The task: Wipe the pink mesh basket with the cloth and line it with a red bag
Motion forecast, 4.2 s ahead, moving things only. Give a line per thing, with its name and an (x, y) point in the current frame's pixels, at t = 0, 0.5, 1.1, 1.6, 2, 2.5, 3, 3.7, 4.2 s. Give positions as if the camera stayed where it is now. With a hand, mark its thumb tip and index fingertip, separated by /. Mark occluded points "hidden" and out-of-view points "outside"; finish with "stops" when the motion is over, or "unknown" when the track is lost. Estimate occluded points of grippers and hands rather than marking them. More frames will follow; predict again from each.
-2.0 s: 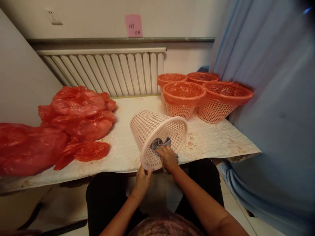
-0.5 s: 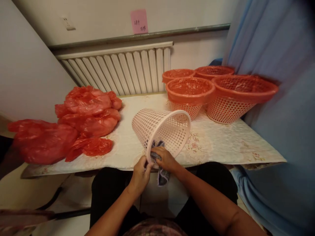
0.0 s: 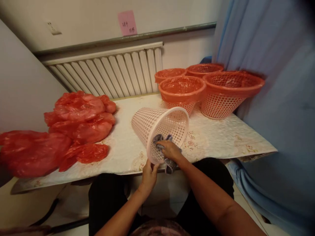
pale pink mesh basket: (159, 131) (162, 132) (164, 132) (166, 133) (161, 134) (164, 133) (163, 134) (154, 133) (155, 131)
grey cloth: (166, 150) (166, 148) (161, 156) (162, 153) (162, 151) (159, 157) (163, 147) (162, 145) (156, 158)
left hand: (157, 161)/(156, 158) (144, 149)/(143, 150) (147, 157)/(146, 157) (147, 158)/(147, 158) (144, 162)/(144, 166) (151, 162)/(152, 161) (137, 153)/(137, 152) (135, 156)/(133, 159) (149, 162)/(149, 161)
right hand: (163, 149)/(156, 144) (164, 149)/(157, 145) (159, 156)/(150, 151) (160, 153)/(153, 146) (160, 152)/(153, 149) (157, 154)/(150, 147) (161, 151)/(156, 150) (159, 152)/(155, 153) (155, 157)/(147, 151)

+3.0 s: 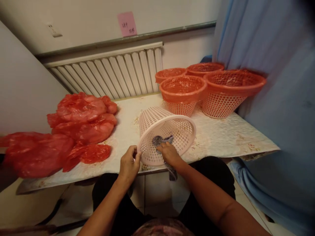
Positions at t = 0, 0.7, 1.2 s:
pale pink mesh basket: (164, 134) (156, 133) (156, 131)
grey cloth: (165, 146) (164, 145) (158, 157)
left hand: (139, 153)/(139, 152) (137, 156)/(135, 159) (151, 162)/(151, 160)
right hand: (163, 151)/(157, 150) (161, 152)/(157, 152) (157, 157)/(149, 151)

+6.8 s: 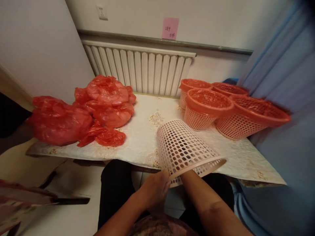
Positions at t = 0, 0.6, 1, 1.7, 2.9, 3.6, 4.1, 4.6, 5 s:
pale pink mesh basket: (186, 151) (180, 151) (180, 142) (181, 142) (161, 127) (161, 127) (160, 125) (161, 128) (163, 128)
grey cloth: hidden hidden (169, 163) (176, 161) (188, 159) stops
empty red plastic bag: (105, 137) (105, 137) (105, 137) (105, 137) (105, 137) (105, 137) (100, 137) (106, 128) (123, 137)
left hand: (168, 181)/(167, 184) (166, 183)/(164, 186) (159, 165)/(160, 166) (161, 164)/(157, 156) (146, 144)/(149, 139) (127, 146)/(123, 135) (112, 144)/(114, 140) (70, 114)/(65, 111) (35, 96)/(50, 96)

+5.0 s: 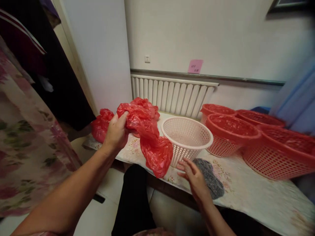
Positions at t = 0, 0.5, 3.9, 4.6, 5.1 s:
empty red plastic bag: (152, 143) (171, 157) (196, 129) (201, 125) (193, 123)
left hand: (130, 112)/(131, 112) (143, 127)/(143, 114) (178, 114)/(177, 121) (182, 123)/(183, 121) (174, 118)/(173, 116)
right hand: (185, 165)/(183, 160) (194, 166)/(195, 157) (186, 124)/(178, 123) (177, 135)/(173, 136) (180, 148)/(178, 144)

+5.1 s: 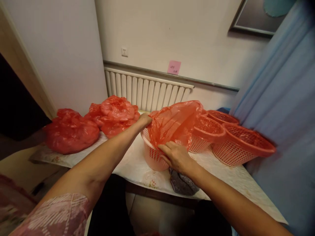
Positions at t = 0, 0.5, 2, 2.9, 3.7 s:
empty red plastic bag: (173, 126) (175, 129) (173, 133) (171, 132) (166, 134)
right hand: (161, 155)/(159, 150) (201, 104)/(204, 100) (198, 122)/(196, 118) (189, 122)/(189, 122) (173, 130)/(175, 132)

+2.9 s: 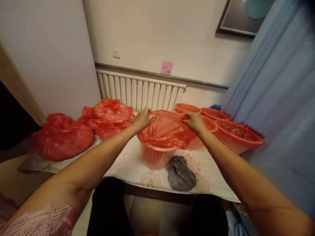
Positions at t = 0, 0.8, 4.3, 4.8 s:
empty red plastic bag: (165, 130) (161, 133) (159, 131) (158, 130)
left hand: (154, 115)/(151, 113) (151, 120)/(151, 122) unknown
right hand: (182, 120)/(182, 120) (168, 128)/(170, 131) (180, 130)/(180, 131) (175, 132)/(174, 125)

